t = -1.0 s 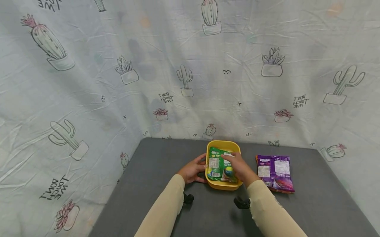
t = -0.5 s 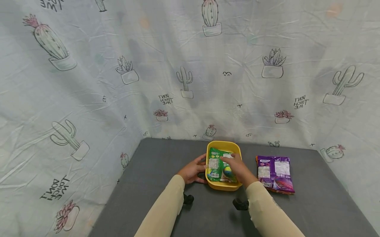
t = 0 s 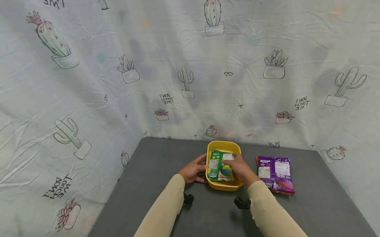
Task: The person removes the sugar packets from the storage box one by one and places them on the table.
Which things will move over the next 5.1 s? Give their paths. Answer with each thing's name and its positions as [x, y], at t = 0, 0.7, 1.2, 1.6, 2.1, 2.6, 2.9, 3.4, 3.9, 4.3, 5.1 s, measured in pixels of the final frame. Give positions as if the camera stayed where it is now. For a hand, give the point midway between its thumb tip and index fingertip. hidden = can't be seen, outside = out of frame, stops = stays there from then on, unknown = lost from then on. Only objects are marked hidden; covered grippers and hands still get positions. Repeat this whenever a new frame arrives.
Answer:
green sugar packet: [221, 166] [222, 166] [221, 165] [221, 165] [221, 163] [222, 164] [222, 164] [222, 163] [224, 160] [226, 159] [233, 157]
right hand: [227, 158] [228, 159] [227, 159] [227, 158] [227, 157] [227, 157] [227, 157] [229, 157] [232, 154] [234, 153] [242, 152]

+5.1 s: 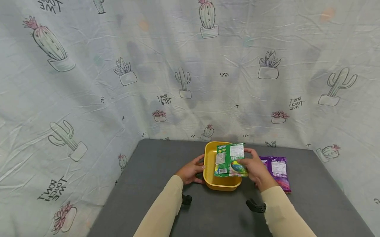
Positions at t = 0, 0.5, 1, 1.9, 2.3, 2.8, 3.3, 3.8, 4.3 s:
green sugar packet: [230, 160] [238, 158] [246, 157] [258, 161] [265, 162] [271, 166] [272, 169] [272, 173] [273, 174]
right hand: [240, 155] [249, 154] [257, 153] [269, 158] [277, 160] [284, 163] [285, 166] [286, 169] [289, 173]

